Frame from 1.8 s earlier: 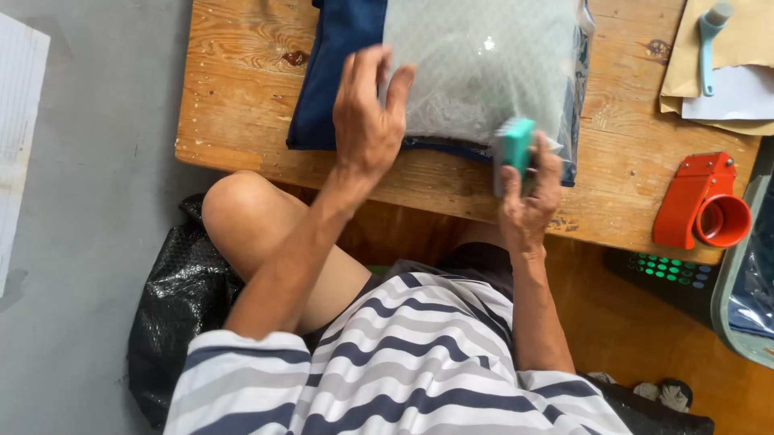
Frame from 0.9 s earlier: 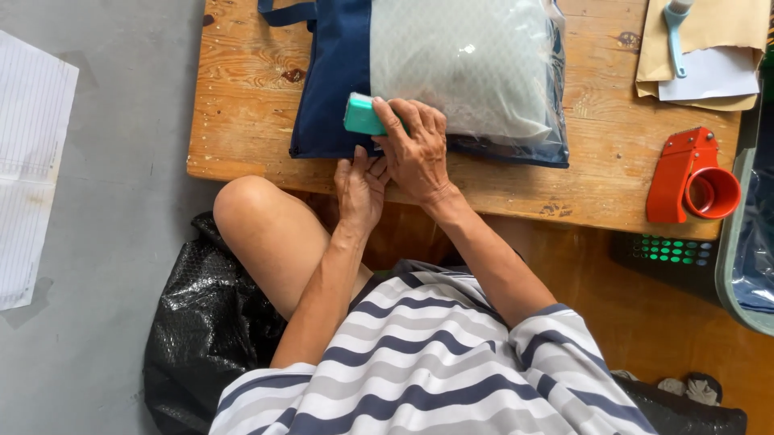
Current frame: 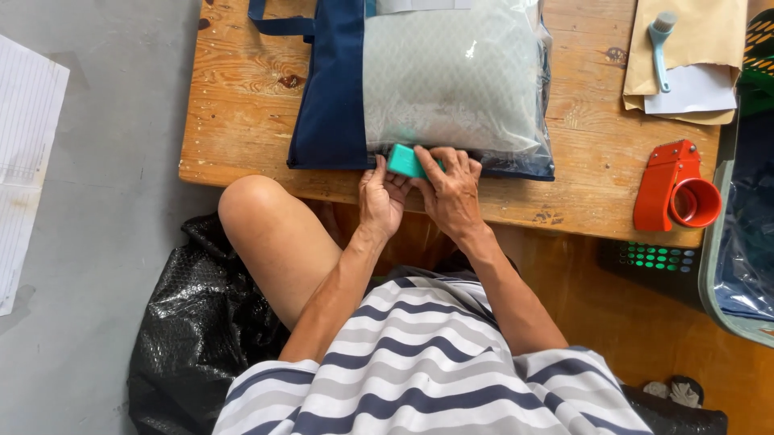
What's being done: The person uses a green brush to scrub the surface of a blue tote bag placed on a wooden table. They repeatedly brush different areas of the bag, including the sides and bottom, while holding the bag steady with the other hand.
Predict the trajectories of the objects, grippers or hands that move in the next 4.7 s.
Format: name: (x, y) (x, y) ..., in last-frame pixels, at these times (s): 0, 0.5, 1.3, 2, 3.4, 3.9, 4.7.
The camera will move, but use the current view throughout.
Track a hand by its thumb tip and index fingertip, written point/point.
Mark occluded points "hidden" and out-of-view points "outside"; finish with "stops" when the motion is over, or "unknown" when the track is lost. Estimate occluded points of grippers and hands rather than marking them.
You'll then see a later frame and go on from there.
green scrub brush: (411, 162) (423, 155) (440, 148) (469, 115) (418, 150) (422, 60) (514, 162)
blue tote bag with pillow inside: (423, 79) (427, 78) (417, 73) (417, 76) (417, 4) (328, 84) (391, 80)
left hand: (381, 150)/(391, 162) (378, 151)/(391, 155) (405, 155)/(418, 152) (421, 155)/(440, 155) (404, 99)/(410, 99) (450, 215)/(447, 209) (337, 159)/(291, 65)
right hand: (411, 178)/(416, 149) (423, 171)/(427, 142) (438, 165)/(443, 135) (468, 135)/(472, 98) (423, 197)/(403, 115) (406, 78)/(427, 52) (513, 162)/(515, 165)

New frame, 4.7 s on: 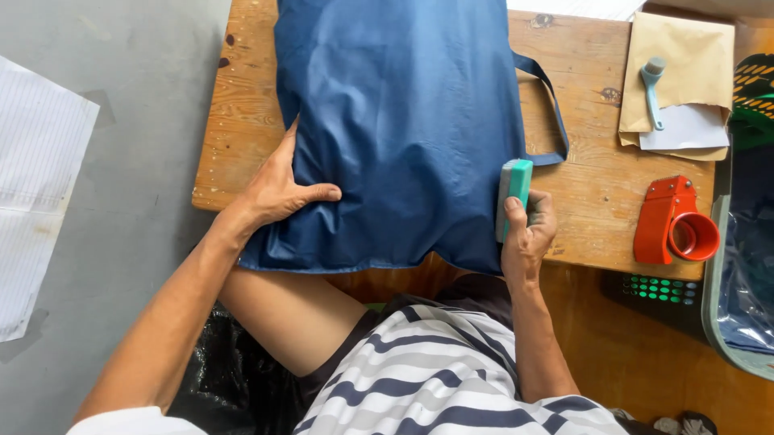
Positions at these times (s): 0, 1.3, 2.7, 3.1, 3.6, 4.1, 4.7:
green scrub brush: (514, 197) (574, 100) outside outside (467, 53) stops
blue tote bag with pillow inside: (397, 121) (412, 84) (405, 86) (407, 85) (398, 87) stops
left hand: (344, 194)/(303, 107) (434, 102)/(412, 37) (427, 107)/(396, 25) (429, 109)/(398, 28) (427, 113)/(386, 28) stops
right hand: (512, 198)/(515, 200) (564, 81)/(557, 89) (571, 13)/outside outside outside outside (586, 153)/(576, 160)

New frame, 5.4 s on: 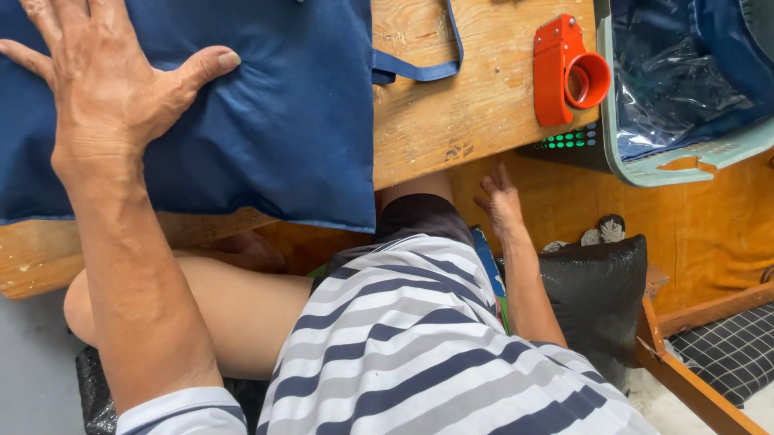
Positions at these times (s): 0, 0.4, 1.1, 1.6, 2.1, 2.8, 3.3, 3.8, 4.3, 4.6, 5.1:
green scrub brush: outside outside outside (261, 134) outside outside (347, 268) (398, 90) (396, 83) stops
blue tote bag with pillow inside: (206, 73) (179, 20) (192, 24) (196, 25) (195, 26) (220, 35) (227, 36) (201, 61) stops
left hand: (235, 52)/outside (236, 53)/outside (235, 47)/outside outside (154, 19)/outside (58, 18)/outside (56, 13)/outside (364, 118)/(361, 101) (403, 110)/(391, 123) (395, 112)/(389, 123) (384, 123)/(386, 125)
right hand: (483, 178)/(501, 164) (444, 197)/(426, 209) outside (296, 150)/(267, 114) outside outside (363, 257)/(334, 252) (416, 98)/(403, 69) stops

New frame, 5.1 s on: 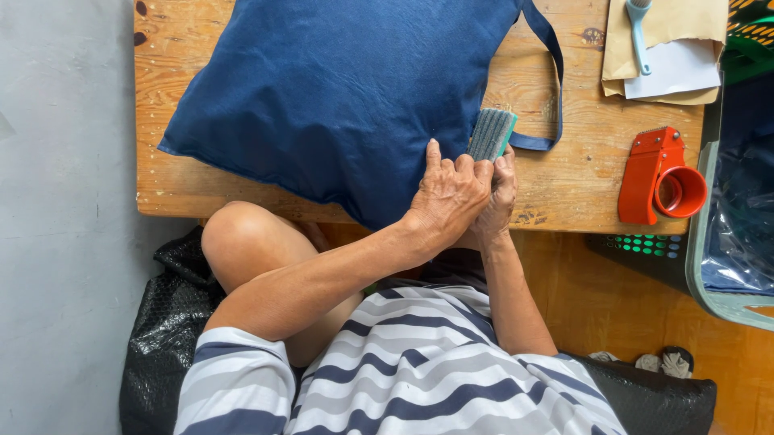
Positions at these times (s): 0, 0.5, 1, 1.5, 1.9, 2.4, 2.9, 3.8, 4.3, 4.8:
green scrub brush: (490, 140) (491, 140) (458, 190) (465, 287) (452, 250) (563, 180) outside outside (341, 166) outside
blue tote bag with pillow inside: (348, 82) (348, 82) (354, 87) (353, 91) (353, 91) (350, 83) (350, 83) (344, 58) (363, 67) (348, 89)
left hand: (470, 171)/(471, 173) (484, 176)/(487, 168) (396, 107)/(370, 59) (396, 106)/(370, 56) (396, 109)/(370, 57) (474, 264)/(463, 213) (281, 11)/outside (270, 65)/(260, 33) (273, 73)/(266, 60) (264, 67)/(254, 50)
right hand: (498, 159)/(494, 135) (505, 163)/(498, 139) (471, 201)/(453, 189) (482, 289)/(459, 278) (477, 249)/(450, 239) (579, 191)/(556, 170) outside outside (367, 174)/(341, 156) (428, 21)/outside

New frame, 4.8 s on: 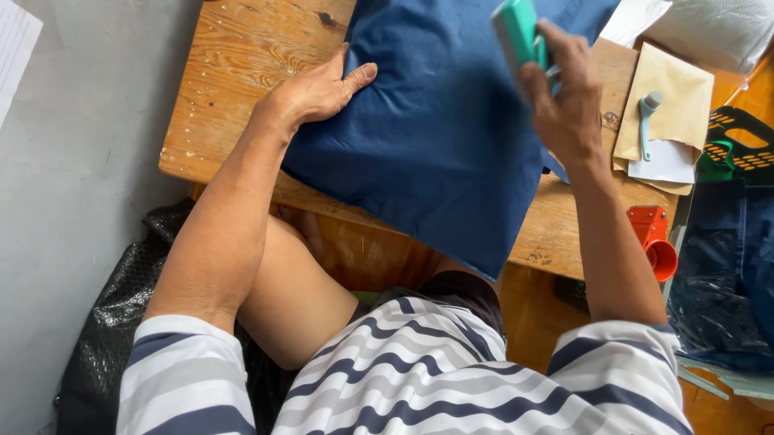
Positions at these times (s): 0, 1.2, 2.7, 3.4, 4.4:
green scrub brush: (520, 36) (504, 53) (504, 60) stops
left hand: (376, 61)/(349, 41) (471, 271)/(432, 237) (454, 268)/(431, 245) (392, 284)/(416, 295) (439, 144)/(447, 170)
right hand: (530, 67)/(543, 22) (508, 71)/(530, 35) (509, 74)/(531, 41) stops

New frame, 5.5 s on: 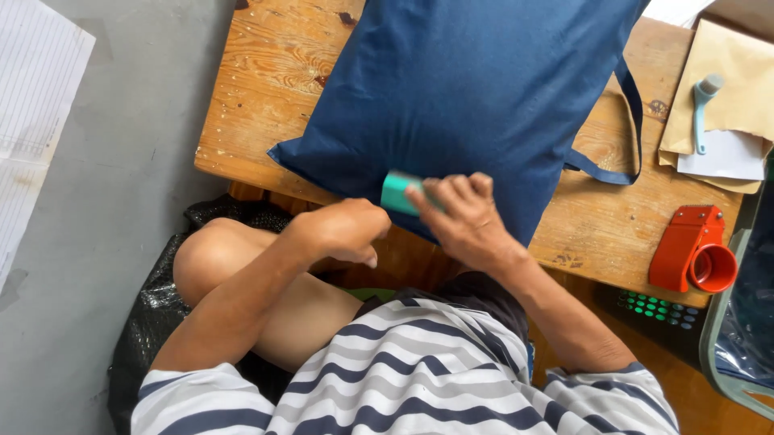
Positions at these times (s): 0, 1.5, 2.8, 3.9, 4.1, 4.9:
green scrub brush: (409, 195) outside (335, 116) outside (329, 162) (311, 146)
blue tote bag with pillow inside: (472, 91) (402, 92) (382, 67) (390, 68) stops
left hand: (373, 269)/(375, 242) (294, 169)/(315, 151) (294, 168)/(309, 153) (292, 171)/(322, 151) (293, 166)/(312, 152) (305, 167)/(328, 165)
right hand: (421, 210)/(409, 191) outside (337, 116)/(330, 107) (416, 5)/outside (349, 177)/(332, 151) (332, 176)/(311, 134)

